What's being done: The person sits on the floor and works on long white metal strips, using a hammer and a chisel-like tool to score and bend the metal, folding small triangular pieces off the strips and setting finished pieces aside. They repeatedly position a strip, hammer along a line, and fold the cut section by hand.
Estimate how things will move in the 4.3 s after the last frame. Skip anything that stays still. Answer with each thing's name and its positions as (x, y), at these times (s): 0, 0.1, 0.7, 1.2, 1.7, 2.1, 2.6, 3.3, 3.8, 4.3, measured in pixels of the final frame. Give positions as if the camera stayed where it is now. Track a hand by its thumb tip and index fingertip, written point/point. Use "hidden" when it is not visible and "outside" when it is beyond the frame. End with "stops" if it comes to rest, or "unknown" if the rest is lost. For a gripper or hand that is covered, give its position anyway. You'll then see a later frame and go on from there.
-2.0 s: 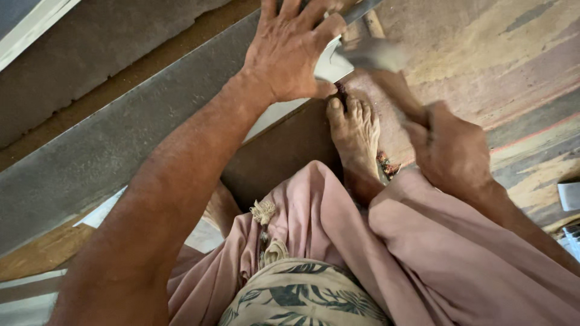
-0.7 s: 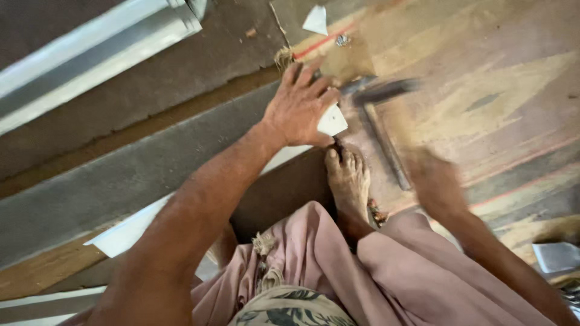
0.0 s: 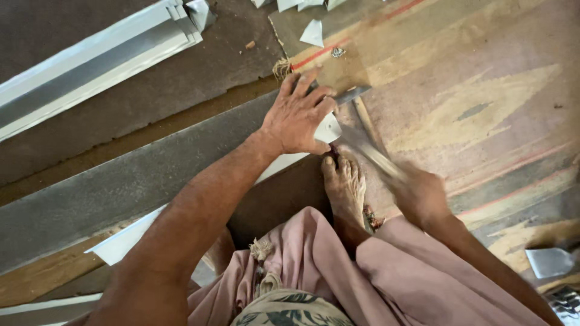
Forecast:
hammer with long dark head: (372, 156) (388, 131) (430, 125) stops
smaller hammer with short grey head: (366, 123) (366, 123) (378, 117) (417, 107) (362, 119) (398, 130) stops
long white folded metal strip: (217, 188) (216, 187) (176, 198) (181, 161) (185, 164) (184, 137) (120, 130) (176, 166) stops
small triangular metal corner piece: hidden hidden hidden hidden hidden outside outside outside outside (356, 73)
left hand: (321, 150)/(329, 108) (323, 150)/(331, 107) (287, 161)/(301, 117) (278, 142)/(282, 98) (277, 142)/(278, 99) (274, 107)/(269, 52) outside (26, 212)/outside (51, 186)/(12, 176) (340, 94)/(335, 76)
right hand: (397, 171)/(406, 175) (399, 167)/(405, 171) (372, 163)/(384, 146) (398, 164)/(384, 140) (358, 164)/(359, 143) (376, 159)/(393, 139) (301, 149)/(308, 110) (352, 51)/(358, 40) (341, 6)/(341, 14) (350, 97)/(331, 91)

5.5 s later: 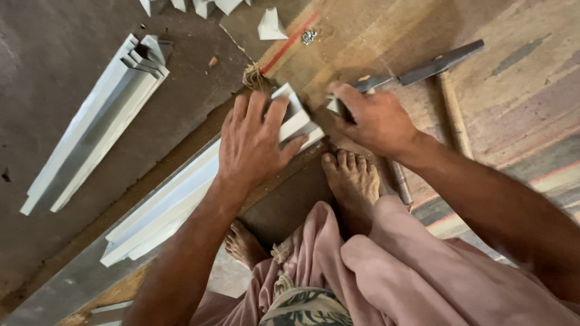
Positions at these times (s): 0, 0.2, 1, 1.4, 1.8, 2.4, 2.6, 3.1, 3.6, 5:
smaller hammer with short grey head: (395, 168) (395, 168) (395, 168) (395, 168) (385, 108) (353, 97) (347, 103) (342, 132) stops
long white folded metal strip: (199, 186) (201, 184) (196, 185) (193, 183) (194, 179) (192, 180) (191, 178) (194, 179) (190, 174) (208, 149)
small triangular metal corner piece: (334, 106) (310, 89) (301, 105) (302, 99) (303, 106) (305, 106) (307, 108) (302, 102) hidden (257, 78)
left hand: (300, 144)/(283, 104) (306, 139)/(287, 91) (299, 131)/(288, 103) (305, 124)/(287, 99) (305, 124)/(286, 100) (301, 127)/(284, 106) (301, 128)/(286, 104) (300, 128)/(286, 102) (302, 129)/(302, 100) (267, 55)/(301, 65)
right hand: (332, 120)/(332, 85) (325, 111)/(313, 76) (319, 131)/(305, 82) (325, 141)/(319, 84) (391, 133)/(402, 120) (358, 124)/(363, 115) (353, 129)/(354, 127) (334, 133)/(319, 103) (328, 51)/(326, 41) (296, 104)/(301, 95)

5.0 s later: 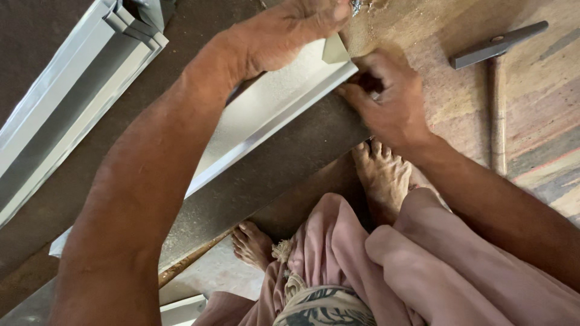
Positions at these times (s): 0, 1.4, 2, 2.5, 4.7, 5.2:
hammer with long dark head: (498, 91) (430, 111) (538, 105) outside hidden hidden
long white folded metal strip: (227, 140) (229, 158) (223, 157) (221, 154) (239, 139) (217, 154)
small triangular metal corner piece: (334, 50) (340, 70) (343, 67) (343, 64) (336, 72) (339, 68)
left hand: (343, 19)/(353, 37) (351, 40)/(350, 64) (353, 38)/(347, 41) (358, 35)/(359, 43) (343, 40)/(347, 63) (344, 29)/(352, 35)
right hand: (343, 86)/(350, 74) (420, 145)/(440, 142) (461, 130)/(469, 120) (461, 79)/(470, 74) outside (457, 139)/(459, 146)

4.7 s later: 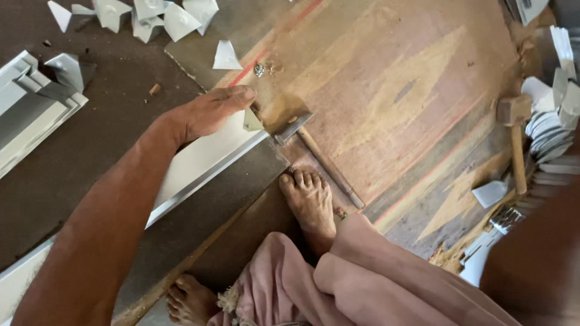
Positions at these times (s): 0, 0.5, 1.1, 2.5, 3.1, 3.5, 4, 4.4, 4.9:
long white folded metal strip: (168, 186) (145, 204) (104, 231) (135, 264) (144, 262) (156, 250) (230, 291) (239, 250) (220, 234)
small triangular metal corner piece: (252, 120) (254, 117) (257, 113) (243, 140) (251, 146) (255, 150) (291, 204) (288, 172) (271, 155)
small metal punch: hidden hidden hidden hidden (281, 149) (270, 141) (271, 140) hidden hidden
left hand: (252, 96)/(261, 114) (251, 88)/(262, 93) (255, 83)/(267, 94) (240, 183)/(263, 137) (246, 178)/(259, 139) (248, 184)/(252, 136) (295, 235)/(299, 184) (293, 193)/(287, 156) (274, 179)/(271, 144)
right hand: outside/(558, 67) (354, 165)/(358, 170) (417, 169)/(403, 146) (269, 72)/(261, 59) (299, 146)/(295, 142) (275, 156)/(274, 152) (303, 188)/(279, 197) (294, 161)/(280, 169) (281, 142)/(279, 144)

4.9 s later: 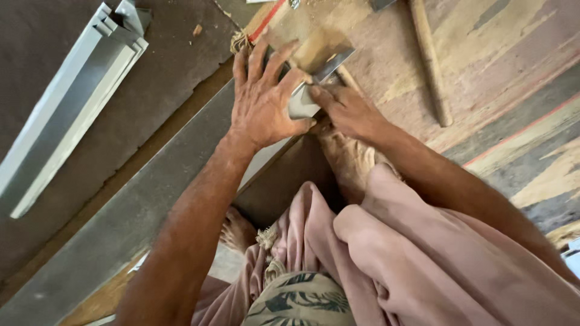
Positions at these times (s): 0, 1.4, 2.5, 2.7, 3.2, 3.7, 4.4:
hammer with long dark head: (424, 41) (368, 109) (470, 136) (361, 86) (401, 55) stops
smaller hammer with short grey head: (349, 81) (349, 81) (349, 81) (349, 81) (357, 93) (333, 94) (316, 89)
long white folded metal strip: (252, 172) (223, 191) (225, 183) (223, 185) (212, 193) (176, 194) (176, 194)
left hand: (308, 121)/(303, 81) (307, 118)/(305, 72) (309, 119)/(305, 73) (308, 117)/(303, 72) (296, 139)/(305, 88) (253, 133)/(243, 81) (262, 129)/(242, 79)
right hand: (318, 81)/(321, 87) (399, 129)/(409, 163) (486, 117)/(482, 115) (388, 120)/(398, 105) (386, 119)/(387, 92) (385, 111)/(375, 84) (351, 120)/(349, 97)

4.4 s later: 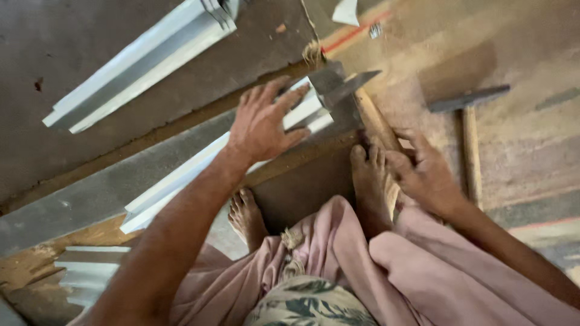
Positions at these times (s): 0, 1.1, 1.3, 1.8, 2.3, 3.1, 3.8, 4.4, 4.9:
smaller hammer with short grey head: (372, 116) (390, 94) stops
long white folded metal strip: (208, 165) (46, 297) (128, 254) (128, 254) hidden hidden hidden hidden hidden
long white folded metal strip: (136, 68) (136, 68) (136, 68) (136, 68) (132, 63) (85, 41) (196, 155) (199, 145) (199, 145)
left hand: (307, 134)/(306, 85) (152, 270)/(152, 251) (192, 310)/(189, 294) (137, 185)/(129, 163) (181, 59)/(161, 7) (112, 18)/(85, 1) (256, 142)/(258, 113) (232, 12)/outside outside
right hand: (392, 154)/(397, 133) (372, 126)/(376, 107) (398, 137)/(404, 118) (426, 96)/(436, 82) (406, 96)/(417, 89) (445, 123)/(455, 113) (430, 129)/(444, 124) (424, 131)/(438, 127) (439, 136)/(449, 132)

